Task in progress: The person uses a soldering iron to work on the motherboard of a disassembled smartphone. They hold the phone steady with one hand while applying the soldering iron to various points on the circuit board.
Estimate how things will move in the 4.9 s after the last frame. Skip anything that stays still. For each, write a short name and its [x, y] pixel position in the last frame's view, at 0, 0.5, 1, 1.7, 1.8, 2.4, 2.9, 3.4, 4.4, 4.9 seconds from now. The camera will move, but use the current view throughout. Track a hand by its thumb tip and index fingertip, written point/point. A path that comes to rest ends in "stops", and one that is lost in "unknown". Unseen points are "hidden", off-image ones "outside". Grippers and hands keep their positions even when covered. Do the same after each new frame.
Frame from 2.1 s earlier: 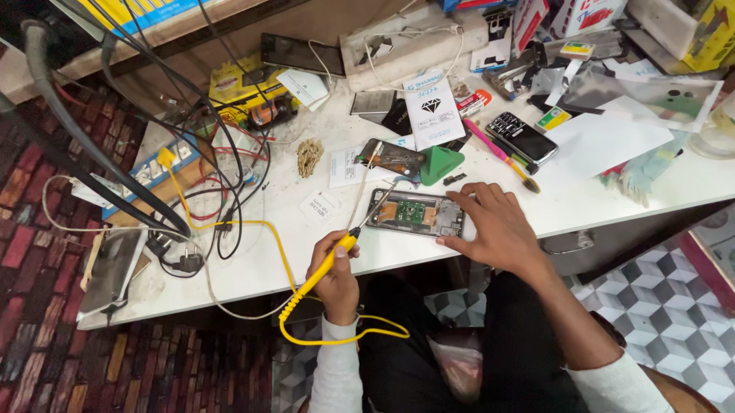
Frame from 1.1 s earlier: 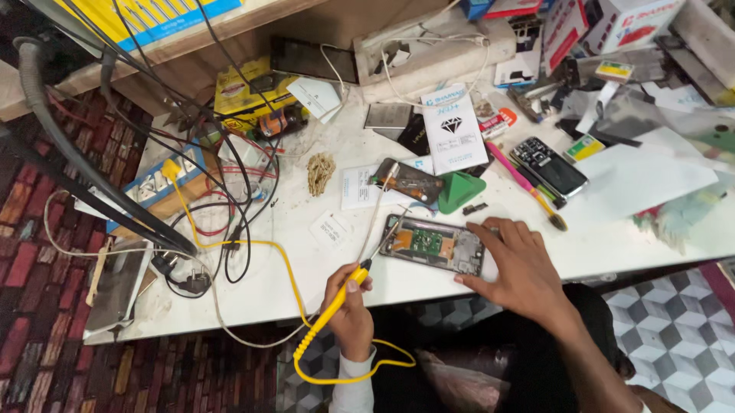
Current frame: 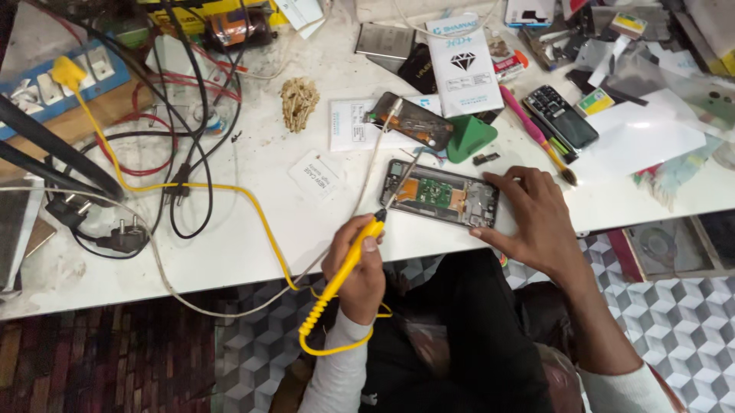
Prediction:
yellow soldering iron: [367, 237] [372, 251] [367, 249] [340, 268] [336, 274] [337, 255] [343, 266] [338, 277] [391, 309] [398, 310]
left hand: [370, 234]/[366, 216] [375, 249]/[367, 234] [367, 250]/[361, 238] [339, 272]/[330, 255] [331, 272]/[326, 257] [337, 252]/[336, 235] [338, 263]/[338, 251] [332, 277]/[331, 262] [394, 304]/[384, 290] [400, 307]/[390, 292]
right hand: [472, 235]/[488, 175] [474, 247]/[490, 181] [471, 245]/[492, 177] [473, 270]/[509, 174] [477, 272]/[502, 179] [464, 279]/[494, 179] [463, 270]/[498, 184] [462, 265]/[497, 185] [470, 255]/[496, 190] [465, 257]/[491, 194]

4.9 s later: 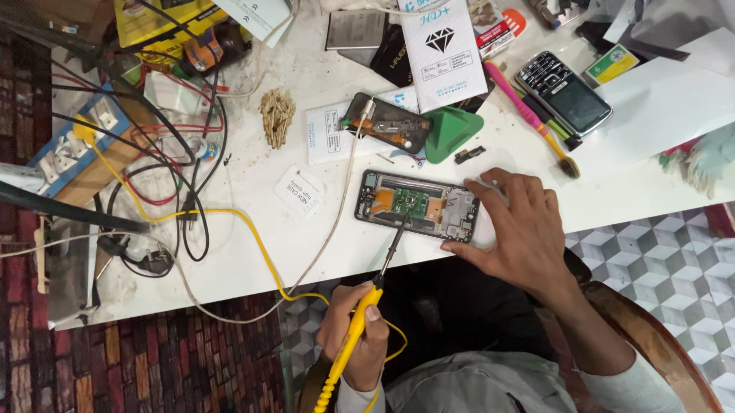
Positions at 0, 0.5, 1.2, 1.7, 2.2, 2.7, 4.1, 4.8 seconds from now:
yellow soldering iron: [367, 303] [371, 302] [378, 310] [374, 307] [378, 306] [379, 307] [382, 299] [382, 298]
left hand: [369, 300]/[362, 285] [372, 302]/[366, 286] [382, 305]/[375, 291] [379, 302]/[372, 285] [385, 301]/[377, 288] [385, 305]/[378, 289] [388, 292]/[380, 275] [387, 292]/[379, 276]

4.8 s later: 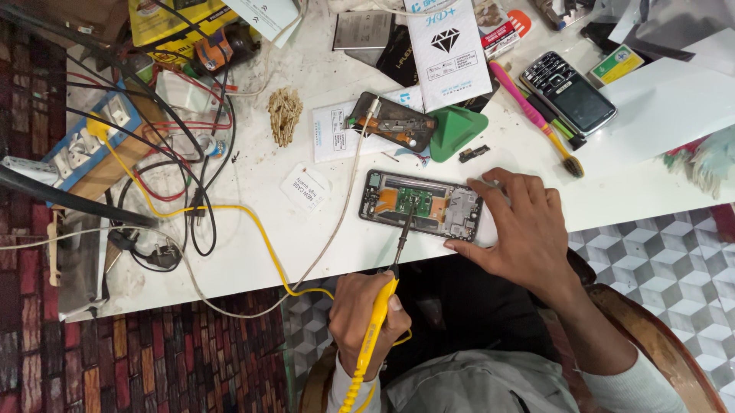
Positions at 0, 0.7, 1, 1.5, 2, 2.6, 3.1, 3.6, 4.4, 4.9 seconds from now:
yellow soldering iron: [386, 293] [382, 294] [382, 294] [381, 295] [380, 293] [378, 292] [378, 291] [371, 293] [375, 291] [367, 290]
left hand: [391, 287]/[383, 271] [386, 287]/[380, 272] [387, 290]/[380, 277] [385, 289]/[378, 278] [383, 286]/[377, 274] [381, 285]/[375, 272] [382, 285]/[376, 272] [375, 287]/[368, 274] [379, 284]/[374, 271] [370, 288]/[363, 272]

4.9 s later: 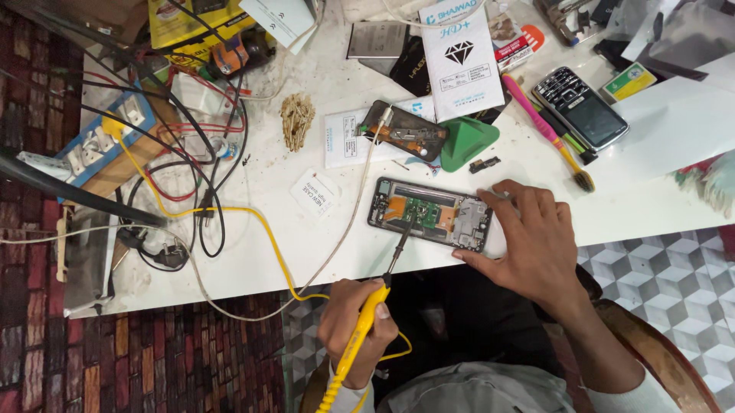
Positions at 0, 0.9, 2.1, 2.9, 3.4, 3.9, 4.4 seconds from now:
yellow soldering iron: [377, 299] [379, 297] [387, 301] [384, 301] [373, 293] [332, 267] [281, 203]
left hand: [379, 298]/[373, 281] [383, 295]/[377, 279] [391, 293]/[385, 280] [387, 293]/[382, 280] [374, 291]/[371, 275] [335, 272]/[325, 251] [287, 198]/[275, 184]

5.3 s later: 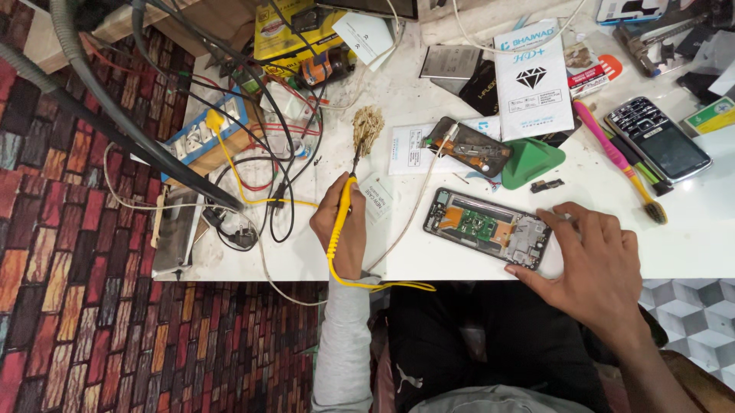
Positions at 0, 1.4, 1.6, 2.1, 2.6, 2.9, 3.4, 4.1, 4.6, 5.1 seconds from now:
yellow soldering iron: [348, 192] [357, 211] [394, 276] [438, 308] [445, 308] [446, 308] [443, 308] [441, 306] [442, 306] [449, 309]
left hand: [353, 188]/[346, 175] [363, 214]/[353, 198] [396, 275]/[390, 253] [442, 308]/[438, 283] [447, 311]/[443, 284] [448, 311]/[444, 285] [446, 313]/[443, 285] [443, 309]/[440, 283] [444, 310]/[440, 283] [452, 312]/[448, 285]

